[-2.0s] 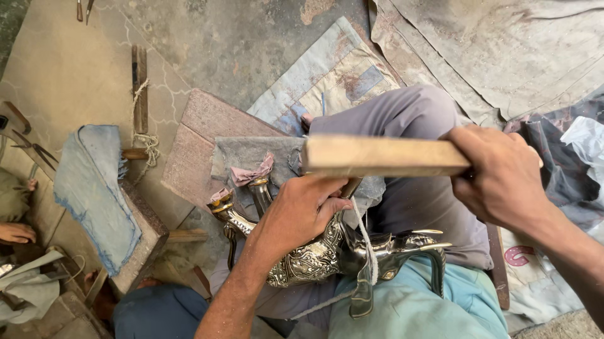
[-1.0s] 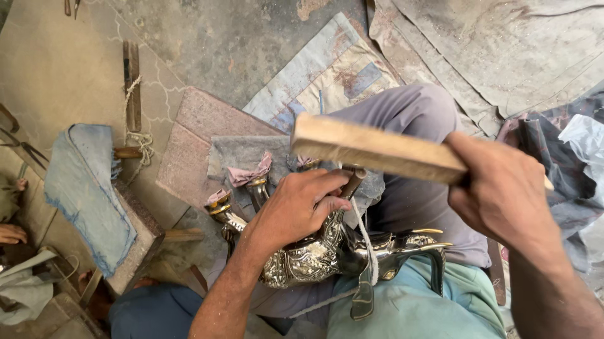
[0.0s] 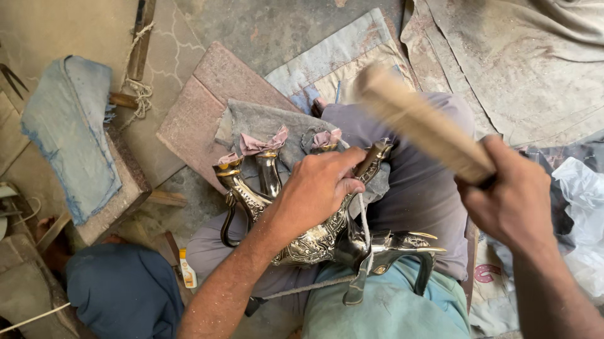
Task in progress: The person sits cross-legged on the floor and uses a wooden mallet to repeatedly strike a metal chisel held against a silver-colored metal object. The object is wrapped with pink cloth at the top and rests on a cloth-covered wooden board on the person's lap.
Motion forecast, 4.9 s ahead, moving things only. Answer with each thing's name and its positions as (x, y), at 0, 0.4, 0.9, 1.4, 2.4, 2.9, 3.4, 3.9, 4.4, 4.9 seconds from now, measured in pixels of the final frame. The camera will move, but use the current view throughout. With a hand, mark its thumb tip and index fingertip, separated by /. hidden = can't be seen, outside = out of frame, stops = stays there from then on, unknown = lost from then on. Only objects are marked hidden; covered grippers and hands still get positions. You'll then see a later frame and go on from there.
wooden block mallet: (439, 137) (433, 106) (415, 119) (434, 85) (428, 148) (418, 147) (425, 150) (398, 136) (396, 136) (356, 96)
metal chisel: (364, 166) (346, 168) (344, 171) (347, 178) (349, 185) (349, 184) (338, 181) (327, 178) stops
left hand: (364, 185)/(361, 159) (354, 186)/(344, 152) (356, 184)/(343, 158) (355, 195)/(344, 166) (359, 196)/(356, 159) (361, 198)/(354, 171) (353, 190)/(346, 169) (345, 189)/(328, 180) (344, 192)/(327, 171) (345, 197)/(330, 179)
right hand: (458, 176)/(464, 168) (455, 171)/(479, 147) (456, 146)/(455, 125) (455, 155)/(448, 131) (453, 153)/(447, 129) (452, 157)/(452, 137) (458, 168)/(456, 138) (459, 131)/(438, 87) (437, 143)/(422, 110) (427, 140)/(414, 119)

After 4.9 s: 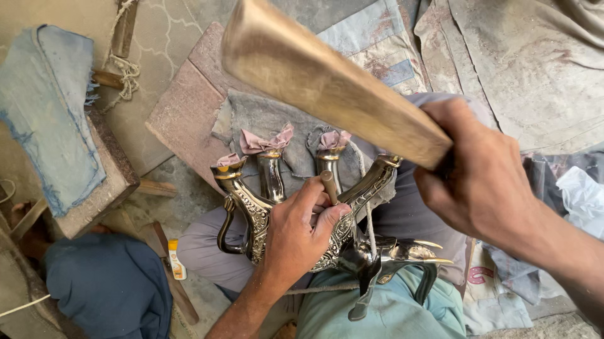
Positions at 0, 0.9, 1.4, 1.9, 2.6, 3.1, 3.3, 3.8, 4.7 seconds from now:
wooden block mallet: (363, 102) (391, 159) (386, 118) (380, 155) (412, 182) (528, 107) (493, 128) (505, 141) (495, 153)
metal chisel: (331, 190) (333, 200) (339, 201) (342, 202) (347, 186) (350, 174) (370, 178) (372, 175) (373, 184)
left hand: (347, 208)/(331, 188) (348, 209)/(335, 200) (350, 215)/(339, 189) (353, 215)/(340, 195) (352, 219)/(342, 199) (360, 196)/(352, 159) (373, 198)/(369, 162) (374, 200)/(369, 170) (369, 201)/(375, 171)
right hand: (437, 154)/(425, 130) (445, 162)/(435, 141) (452, 161)/(443, 139) (455, 168)/(446, 144) (460, 183)/(455, 159) (481, 182)/(508, 159) (487, 189)/(517, 159) (505, 185)/(534, 138) (507, 186)/(518, 150)

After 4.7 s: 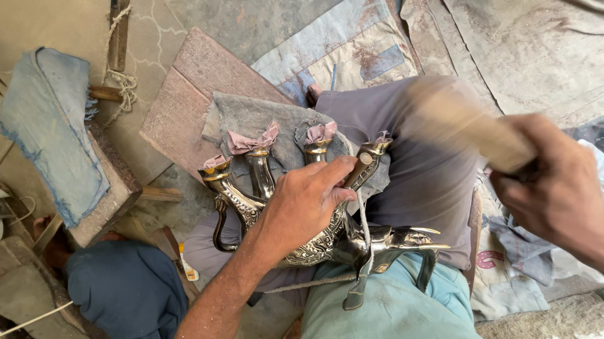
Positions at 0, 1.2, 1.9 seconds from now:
wooden block mallet: (483, 134) (471, 149) (452, 156)
metal chisel: (355, 175) (343, 179) (344, 184)
left hand: (352, 192)/(354, 162) (352, 199)/(342, 167) (351, 201)/(342, 175)
right hand: (499, 167)/(506, 128) (516, 168)/(502, 135) (491, 170)/(495, 142)

